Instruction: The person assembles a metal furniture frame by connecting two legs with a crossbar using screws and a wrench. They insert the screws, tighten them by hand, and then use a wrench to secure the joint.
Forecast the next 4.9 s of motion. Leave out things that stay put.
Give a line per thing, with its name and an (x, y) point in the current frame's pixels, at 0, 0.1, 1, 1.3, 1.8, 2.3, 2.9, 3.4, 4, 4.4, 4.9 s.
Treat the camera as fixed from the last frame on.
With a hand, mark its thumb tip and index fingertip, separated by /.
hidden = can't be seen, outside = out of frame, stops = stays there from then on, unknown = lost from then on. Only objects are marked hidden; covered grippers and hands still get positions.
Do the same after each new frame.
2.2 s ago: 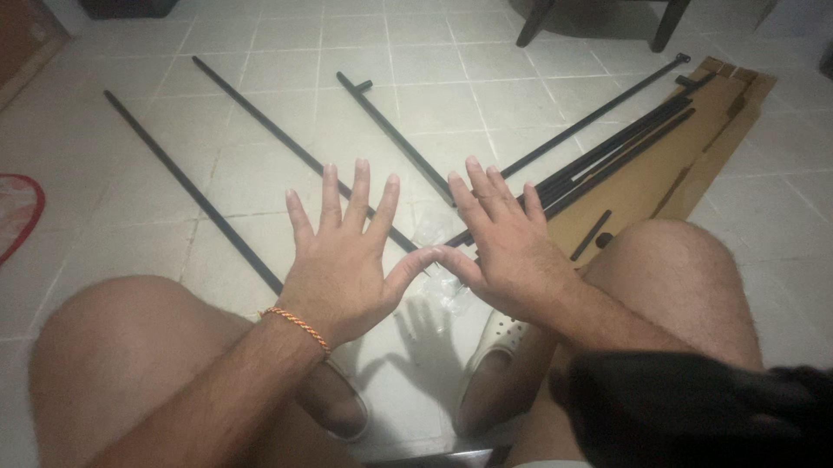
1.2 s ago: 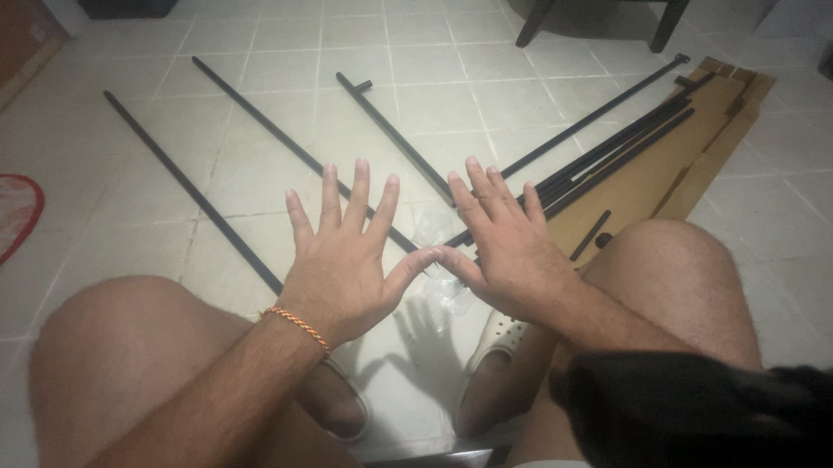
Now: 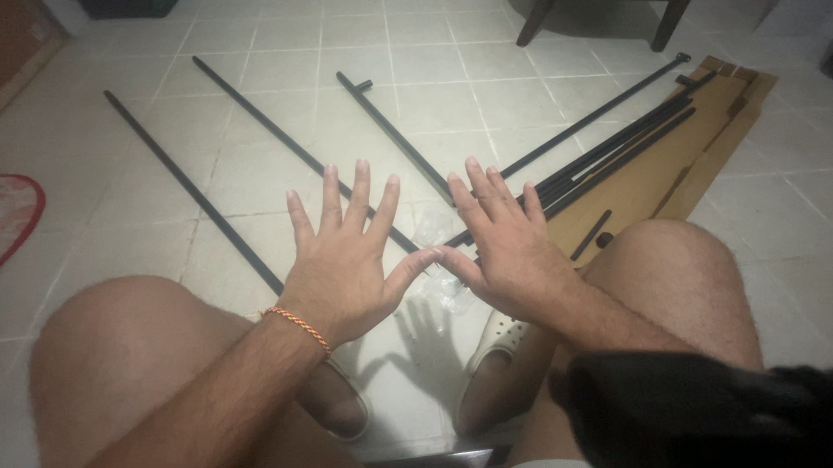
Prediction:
black base bar with caster wheels: hidden hidden hidden (583, 268) (583, 268) (637, 259) (621, 264) (588, 187) (439, 198) (396, 172) (424, 200)
left hand: (432, 255)/(392, 179) (432, 255)/(392, 177) (453, 253)/(429, 185) (519, 250)/(511, 192) (593, 277)/(594, 231) (579, 326)/(596, 266) (571, 313)/(585, 278) (511, 226)/(532, 204) (487, 37)/outside (423, 30)/outside (482, 64)/outside
right hand: (439, 256)/(455, 183) (440, 255)/(456, 183) (459, 256)/(470, 175) (584, 224)/(612, 155) (674, 270)/(691, 235) (622, 300)/(621, 269) (620, 291)/(622, 263) (716, 191)/(721, 191) (538, 25)/outside (479, 53)/outside (570, 18)/(534, 96)

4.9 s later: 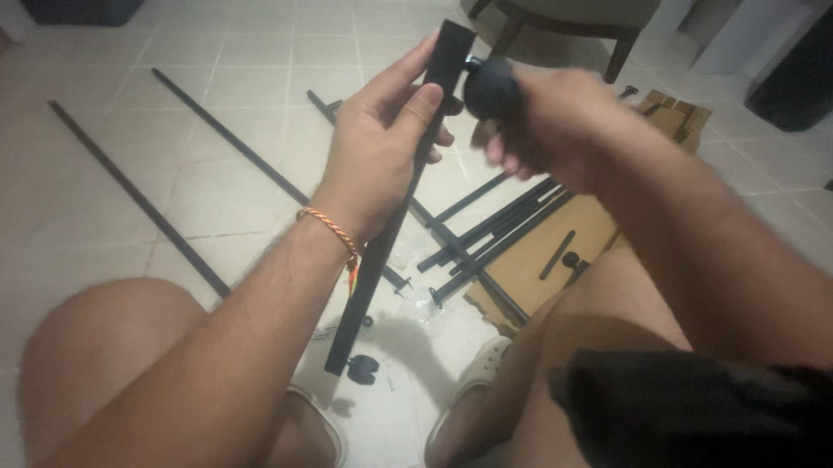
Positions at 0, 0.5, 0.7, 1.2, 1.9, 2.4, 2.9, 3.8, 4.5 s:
black base bar with caster wheels: (397, 202) (416, 201) (510, 109) (402, 172) (332, 169) (264, 210) (252, 284) (261, 281) (253, 287)
black pole with end plate: (271, 172) (271, 172) (271, 172) (271, 172) (271, 172) (271, 172) (271, 172) (293, 235) (275, 220)
left hand: (439, 94)/(443, 34) (466, 96)/(470, 34) (492, 121)/(516, 59) (432, 141)/(435, 103) (321, 165)/(338, 170) (310, 222)/(301, 218) (278, 288)/(283, 289) (322, 305)/(315, 305) (302, 298)/(309, 299)
right hand: (508, 58)/(484, 121) (513, 102)/(501, 69) (507, 145)/(500, 110) (523, 175)/(513, 166) (496, 196)/(482, 196) (408, 234)/(406, 234) (359, 275)/(361, 292) (373, 289)/(381, 284) (347, 279)/(344, 286)

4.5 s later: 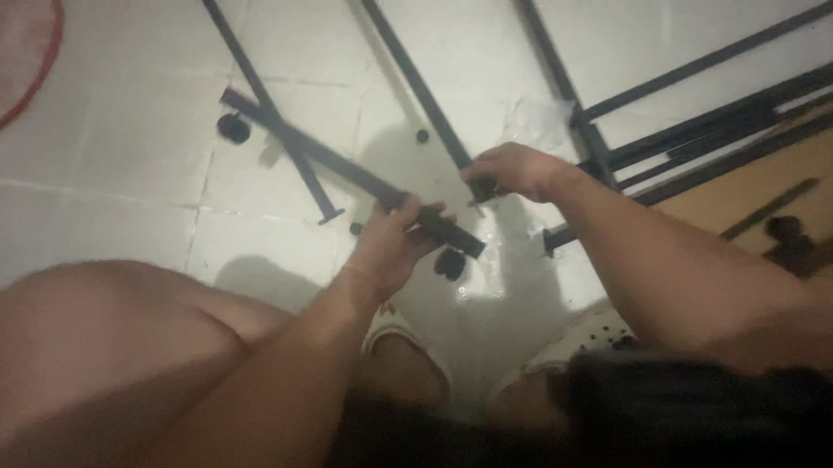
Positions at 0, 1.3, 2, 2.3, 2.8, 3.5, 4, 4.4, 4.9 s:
black base bar with caster wheels: (354, 173) (354, 236) (352, 244) (346, 250) stops
black pole with end plate: (404, 62) (222, 9) (219, 13) (221, 9) (208, 9) (209, 14) (205, 11) (181, 15) (209, 17)
left hand: (413, 195)/(420, 194) (444, 234)/(467, 227) (425, 237)/(444, 232) (418, 233)/(446, 226) (433, 234)/(460, 232) (429, 228)/(455, 223) (436, 223)/(454, 223) (420, 224)/(430, 223) (421, 221)/(429, 216)
right hand: (473, 176)/(465, 182) (406, 160)/(418, 177) (408, 164)/(416, 172) (406, 162)/(412, 174) (404, 164)/(411, 176) (404, 164)/(409, 175) (399, 165)/(407, 173) stops

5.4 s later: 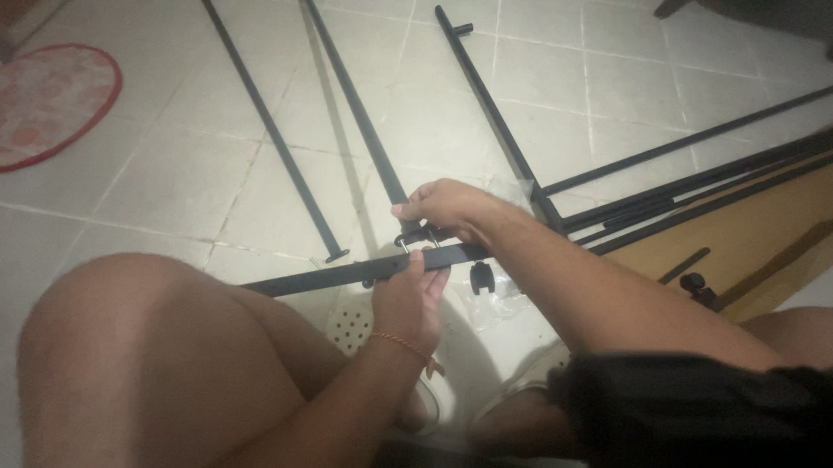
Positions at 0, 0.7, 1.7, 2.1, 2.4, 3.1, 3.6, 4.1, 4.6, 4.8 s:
black base bar with caster wheels: (349, 273) (346, 262) (346, 266) (349, 269) (352, 271) (343, 266) (329, 257) (332, 256) stops
left hand: (413, 257)/(421, 260) (413, 250)/(420, 244) (413, 249)/(415, 244) (445, 270)/(437, 251) (422, 251)/(426, 245) (414, 249)/(408, 242) (411, 245)/(404, 232) (410, 243)/(405, 231) (410, 238)/(416, 234) (409, 236)/(404, 226)
right hand: (394, 212)/(403, 220) (396, 211)/(404, 216) (402, 212)/(411, 217) (403, 214)/(413, 217) (402, 214)/(411, 219) (401, 213)/(411, 217) (405, 213)/(414, 216) (427, 217)/(426, 215) (437, 227)/(424, 219) (441, 223)/(435, 222)

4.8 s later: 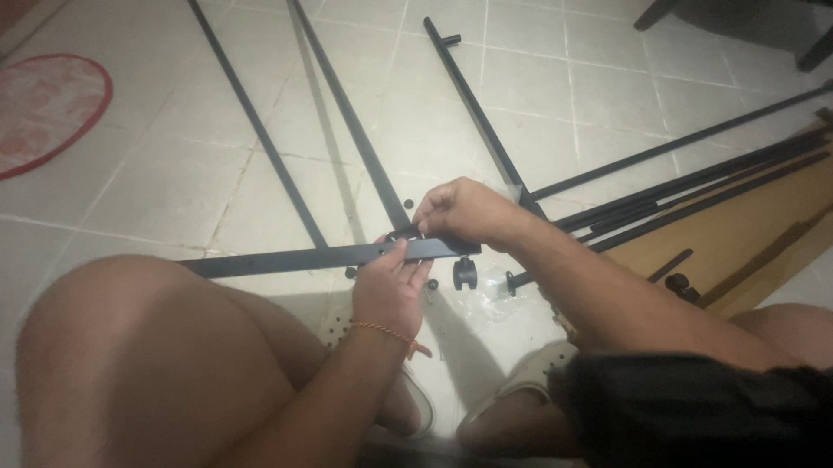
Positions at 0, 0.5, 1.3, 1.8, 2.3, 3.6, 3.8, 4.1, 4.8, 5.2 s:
black base bar with caster wheels: (323, 257) (329, 255) (334, 243) (332, 240) (337, 246) (311, 250) (312, 246) (310, 246) (304, 252) (296, 254)
black pole with end plate: (344, 105) (344, 100) (341, 92) (342, 92) (342, 95) (342, 98) (337, 93) (332, 94) (328, 95) (321, 94)
silver screw: (420, 234) (418, 221) (417, 206) (418, 205) hidden hidden hidden hidden hidden hidden
left hand: (396, 242)/(391, 233) (392, 230)/(402, 230) (388, 218)/(391, 218) (391, 218)/(402, 216) (393, 218)/(407, 214) (362, 210)/(356, 223) (374, 207)/(377, 220) (374, 214)/(373, 229) (371, 208)/(371, 220) (370, 208)/(372, 227)
right hand: (427, 229)/(421, 228) (425, 220)/(421, 219) (416, 202)/(417, 198) (420, 200)/(412, 196) (423, 207)/(415, 198) (411, 215)/(409, 221) (409, 214)/(406, 222) (409, 213)/(405, 222) (398, 213)/(399, 221) (388, 212)/(388, 221)

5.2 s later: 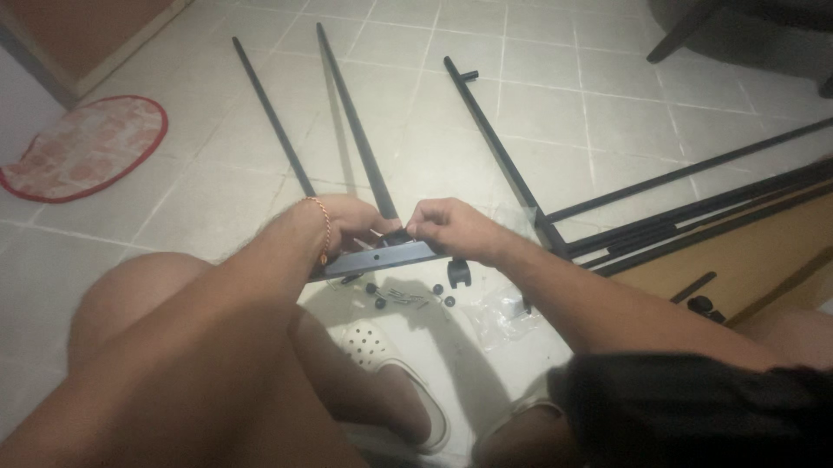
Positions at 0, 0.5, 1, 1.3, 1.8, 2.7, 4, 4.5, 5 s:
black base bar with caster wheels: (328, 266) (326, 261) (327, 259) (329, 257) (332, 257) (335, 258) (343, 254) stops
black pole with end plate: (354, 125) (358, 123) (361, 122) (364, 120) (362, 122) (363, 123) (371, 124) stops
left hand: (395, 225)/(397, 243) (388, 236)/(387, 244) (384, 234)/(384, 235) (387, 235)/(396, 233) (403, 219)/(400, 233) (401, 227)/(397, 238) (404, 264)/(410, 236) (416, 262)/(418, 241) (402, 265)/(406, 251)
right hand: (412, 229)/(412, 237) (416, 224)/(416, 231) (411, 222)/(419, 232) (414, 219)/(422, 231) (416, 221)/(419, 235) (417, 222)/(419, 234) (427, 227)/(433, 233) (429, 231)/(428, 235) (438, 234)/(429, 234)

